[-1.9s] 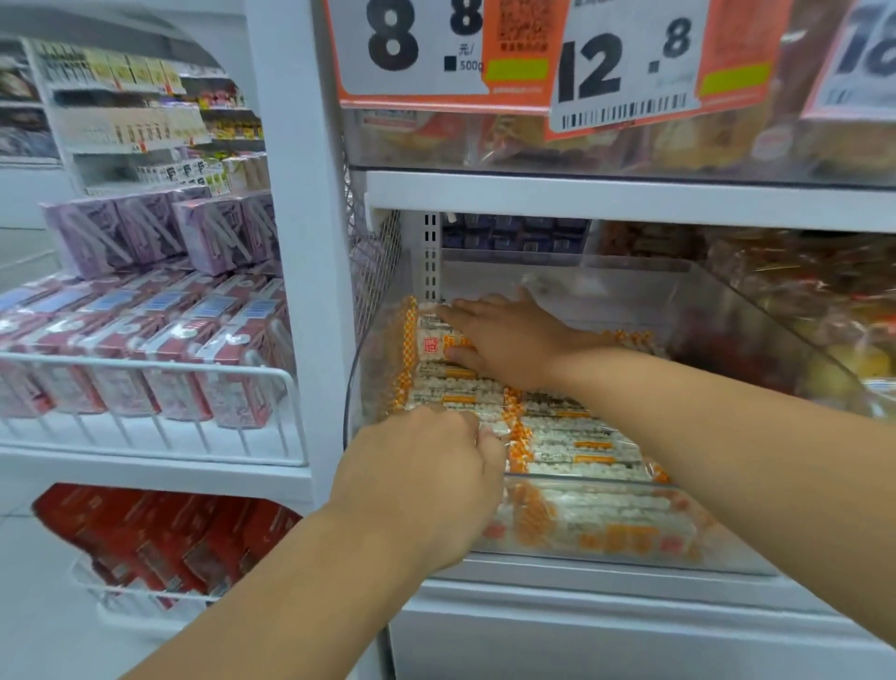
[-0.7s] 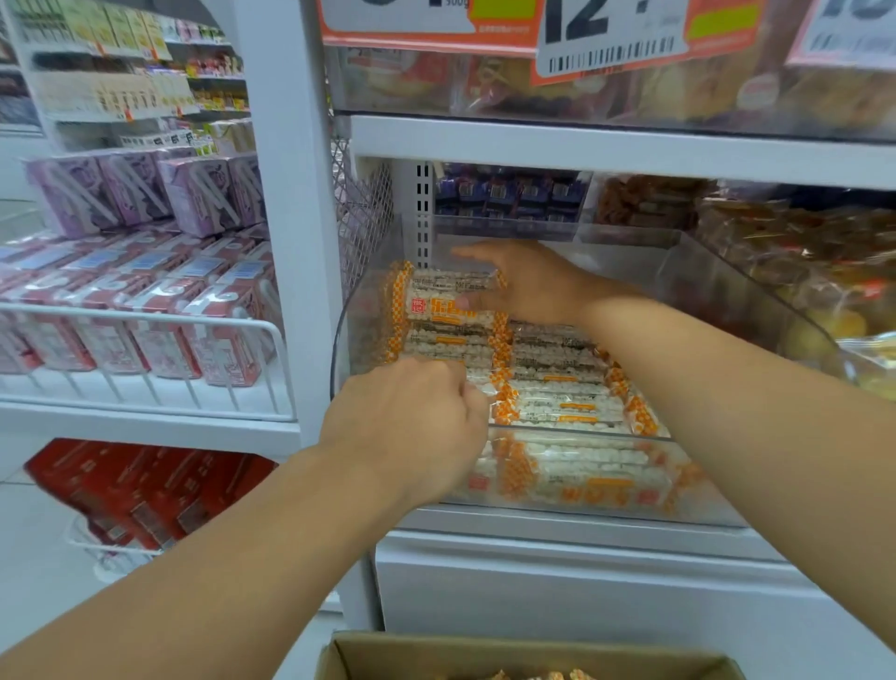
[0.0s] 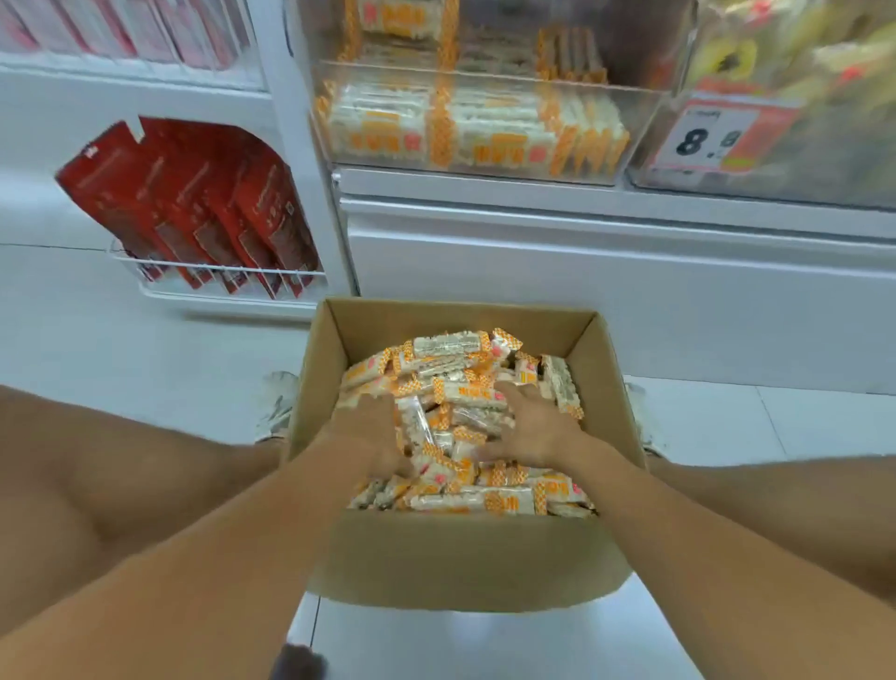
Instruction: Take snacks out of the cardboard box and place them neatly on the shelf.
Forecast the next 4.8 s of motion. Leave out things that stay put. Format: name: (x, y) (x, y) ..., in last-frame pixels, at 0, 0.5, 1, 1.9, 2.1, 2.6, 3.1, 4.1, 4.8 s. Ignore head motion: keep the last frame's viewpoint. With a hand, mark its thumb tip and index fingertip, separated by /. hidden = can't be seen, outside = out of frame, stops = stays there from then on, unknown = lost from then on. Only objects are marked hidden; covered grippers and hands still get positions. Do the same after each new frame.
bunch of orange-white snack bars: hidden hidden hidden (424, 434) (430, 437) (472, 417) (470, 405) (465, 153) (390, 40)
left hand: (414, 477)/(386, 393) (401, 484)/(387, 454) (453, 467)/(414, 440) (455, 392)/(420, 395) (460, 414)/(433, 406) (486, 382)/(495, 390) (495, 402)/(503, 396) (454, 118)/(466, 139) (413, 42)/(379, 64)
right hand: (471, 459)/(495, 381) (508, 483)/(512, 452) (497, 512)/(531, 498) (510, 431)/(511, 419) (519, 428)/(527, 421) (486, 354)/(479, 349) (470, 328)/(445, 337) (486, 181)/(493, 143) (398, 33)/outside

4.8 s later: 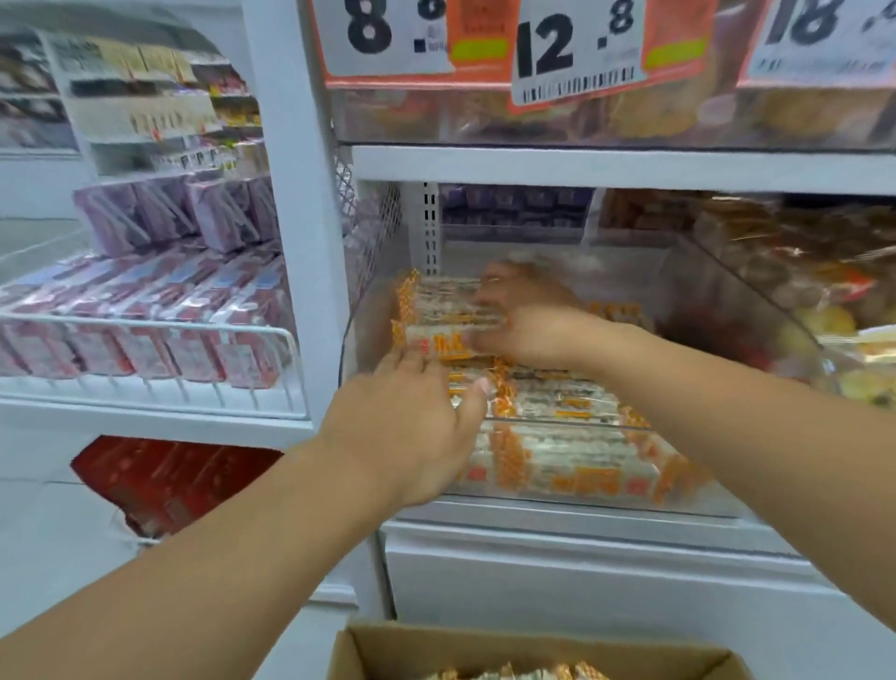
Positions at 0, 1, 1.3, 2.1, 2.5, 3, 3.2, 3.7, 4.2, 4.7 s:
left hand: (481, 376)/(436, 374) (477, 379)/(444, 398) (480, 376)/(448, 394) (479, 379)/(449, 390) (531, 512)/(504, 513) outside outside outside outside outside
right hand: (455, 337)/(460, 293) (442, 344)/(437, 292) (450, 328)/(461, 308) (453, 338)/(461, 288) (567, 548)/(586, 594) outside outside outside outside outside

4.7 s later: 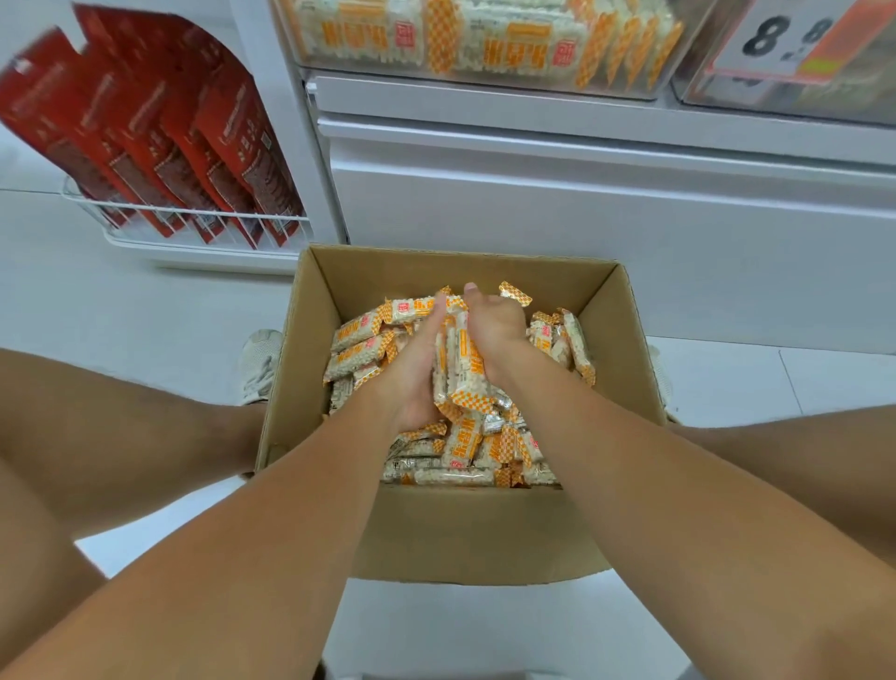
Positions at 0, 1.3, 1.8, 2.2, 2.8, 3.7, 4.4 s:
bunch of orange-white snack bars: (461, 362) (487, 29) outside outside outside outside outside
left hand: (455, 300)/(489, 344) (572, 15)/(564, 23) outside outside outside outside outside
right hand: (467, 285)/(462, 315) outside outside outside outside outside outside

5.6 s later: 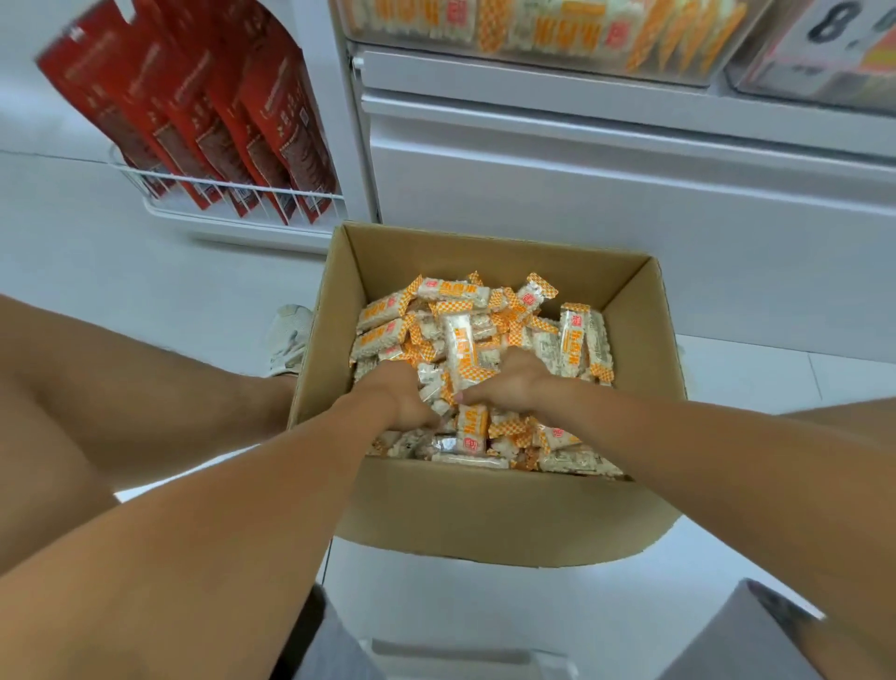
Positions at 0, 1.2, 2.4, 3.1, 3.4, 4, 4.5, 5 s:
left hand: (448, 419)/(409, 406) outside outside outside outside outside outside outside
right hand: (453, 389)/(498, 363) outside outside outside outside outside outside outside

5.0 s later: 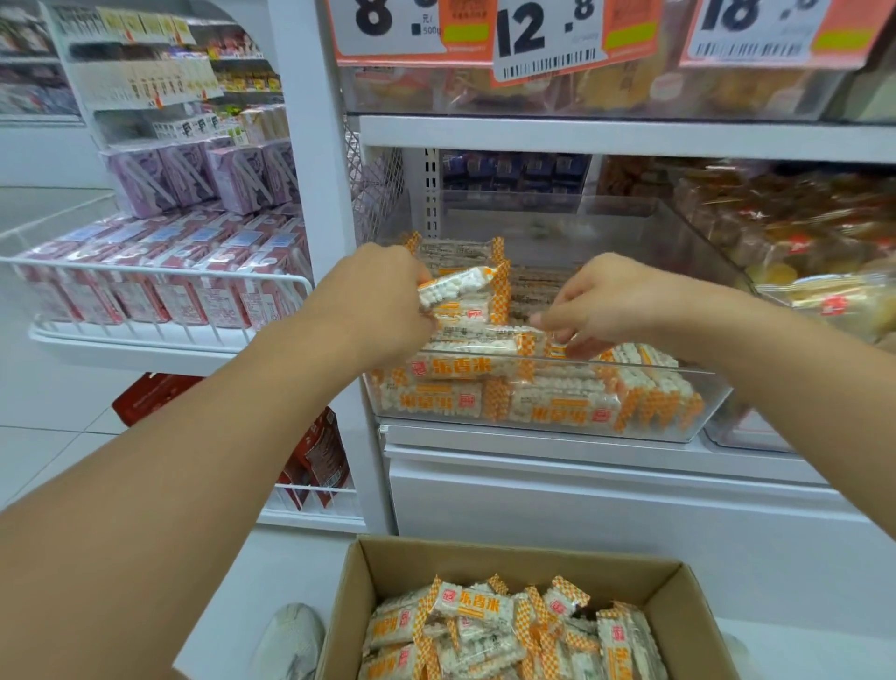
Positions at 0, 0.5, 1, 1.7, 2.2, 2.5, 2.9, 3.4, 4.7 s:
bunch of orange-white snack bars: (469, 352) (447, 350) (450, 356) (430, 364) stops
single orange-white snack bar: (455, 286) (455, 297) (455, 292) (542, 249) (541, 250) (541, 252) (553, 254) stops
left hand: (437, 312)/(419, 316) (406, 319)/(404, 325) (443, 319)/(426, 325) (508, 308)/(484, 271) (476, 295)/(470, 269) (473, 298)/(470, 266) (467, 297)/(465, 267) (460, 291)/(455, 271) outside/(470, 676)
right hand: (522, 316)/(554, 335) (468, 324)/(496, 335) (484, 347)/(497, 331) (577, 236)/(590, 234) (574, 253)/(583, 253) (581, 252)/(594, 249) (483, 212)/(477, 247) (470, 243)/(482, 273) outside/(634, 633)

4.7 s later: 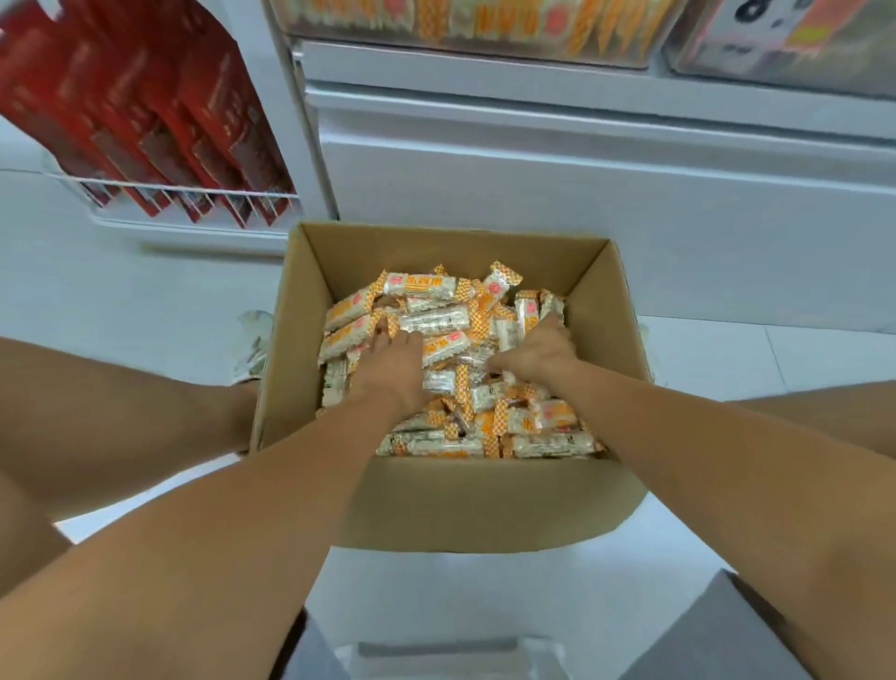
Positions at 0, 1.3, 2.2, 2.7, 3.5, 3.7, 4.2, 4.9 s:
bunch of orange-white snack bars: hidden (473, 320) (466, 341) (472, 342) (513, 150) outside outside outside
left hand: (434, 391)/(416, 336) (452, 302)/(469, 332) (500, 327)/(434, 328) (444, 300)/(440, 331) (517, 15)/(523, 88) outside outside outside
right hand: (482, 359)/(556, 310) (495, 303)/(472, 312) (481, 333)/(455, 337) (472, 332)/(453, 338) (509, 160)/(487, 134) outside outside outside

